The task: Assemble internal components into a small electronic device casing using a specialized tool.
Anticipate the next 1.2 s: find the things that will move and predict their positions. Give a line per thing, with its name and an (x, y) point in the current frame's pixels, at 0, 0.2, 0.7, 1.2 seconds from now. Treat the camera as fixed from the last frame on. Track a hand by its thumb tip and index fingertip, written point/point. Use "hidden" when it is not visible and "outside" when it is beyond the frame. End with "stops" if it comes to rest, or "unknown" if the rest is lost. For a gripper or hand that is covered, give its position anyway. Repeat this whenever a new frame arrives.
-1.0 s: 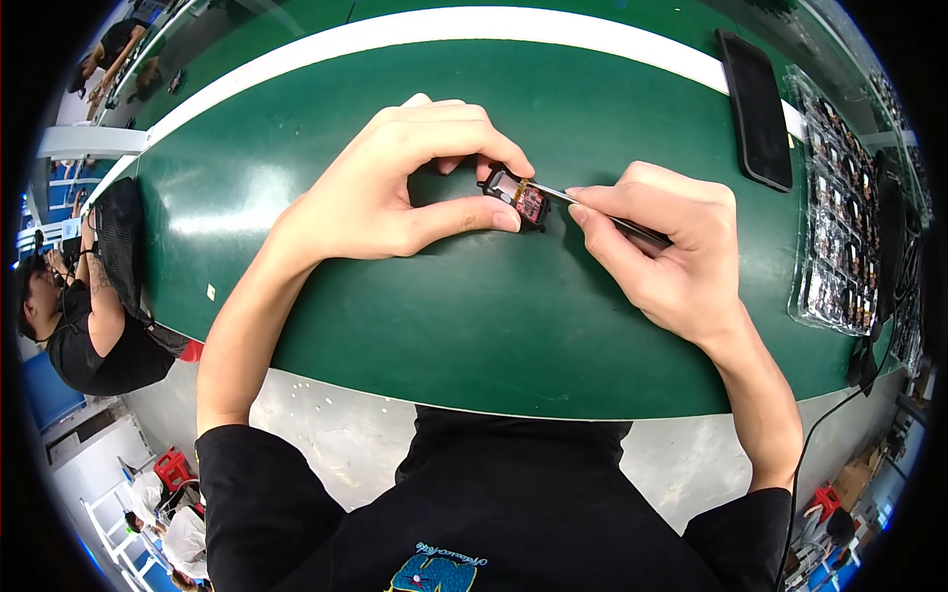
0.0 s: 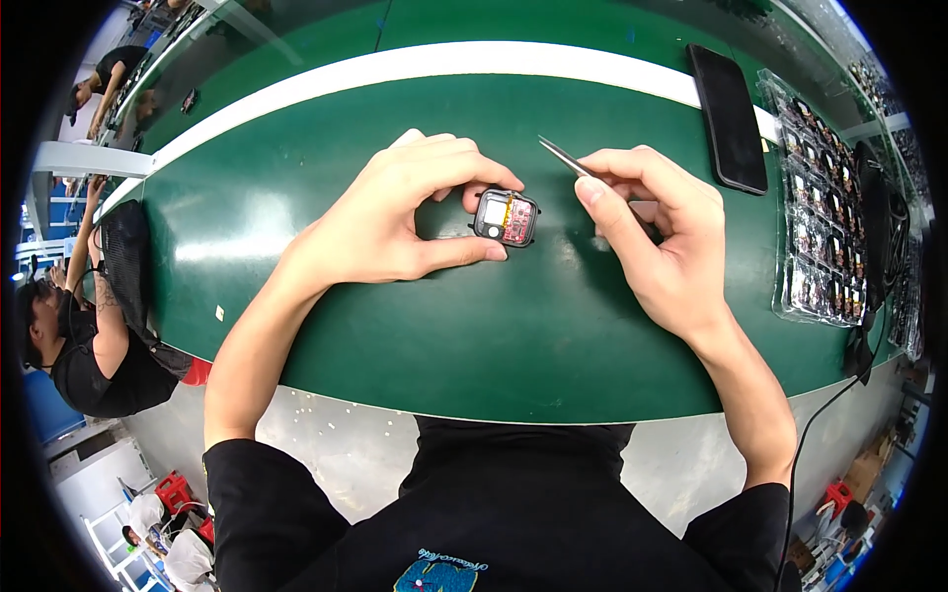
small black device casing with circuit board: (505, 218) (517, 215) (554, 220) (823, 155)
metal tweezers: (584, 172) (566, 193) (574, 194) (829, 143)
left hand: (482, 259)/(520, 192) (477, 253)/(531, 161) (469, 253)/(512, 190) (482, 247)/(507, 203)
right hand: (583, 190)/(581, 169) (538, 240)/(546, 189) (547, 249)/(579, 197) (805, 143)/(824, 151)

